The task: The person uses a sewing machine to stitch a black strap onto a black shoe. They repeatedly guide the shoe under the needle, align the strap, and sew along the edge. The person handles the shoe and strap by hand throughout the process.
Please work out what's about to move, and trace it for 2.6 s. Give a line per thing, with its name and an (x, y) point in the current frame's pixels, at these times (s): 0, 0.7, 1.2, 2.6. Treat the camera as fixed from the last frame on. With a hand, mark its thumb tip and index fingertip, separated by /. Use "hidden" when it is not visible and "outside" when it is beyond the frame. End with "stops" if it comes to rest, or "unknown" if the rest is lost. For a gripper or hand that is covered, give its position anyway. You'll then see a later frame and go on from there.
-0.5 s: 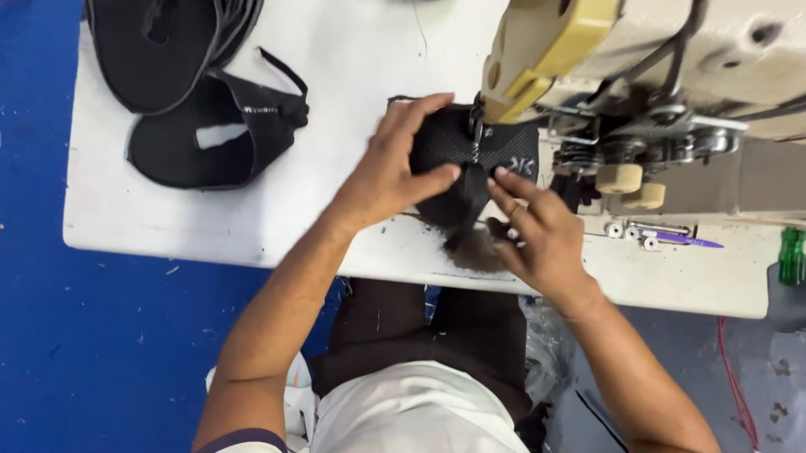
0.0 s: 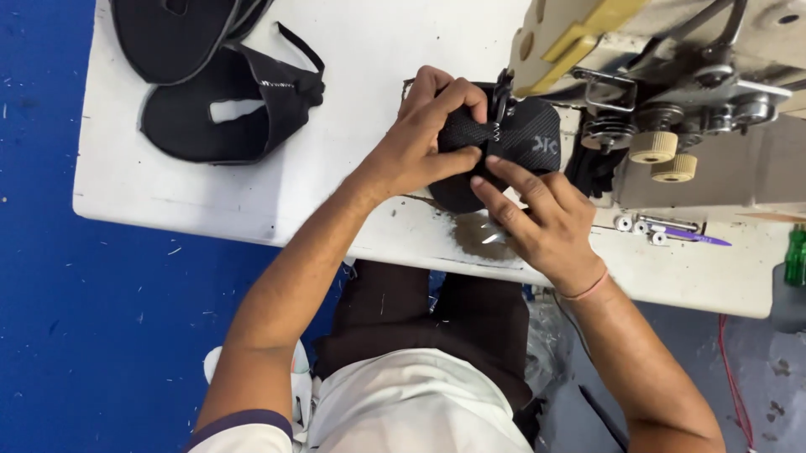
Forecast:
black shoe upper with strap and grey logo: (494, 146) (486, 144) (482, 140) (469, 148)
left hand: (474, 158)/(477, 122) (477, 155)/(470, 116) (474, 125)/(480, 86) (476, 143)/(446, 144)
right hand: (497, 198)/(476, 182) (484, 206)/(463, 184) (485, 191)/(471, 170) (496, 187)/(511, 145)

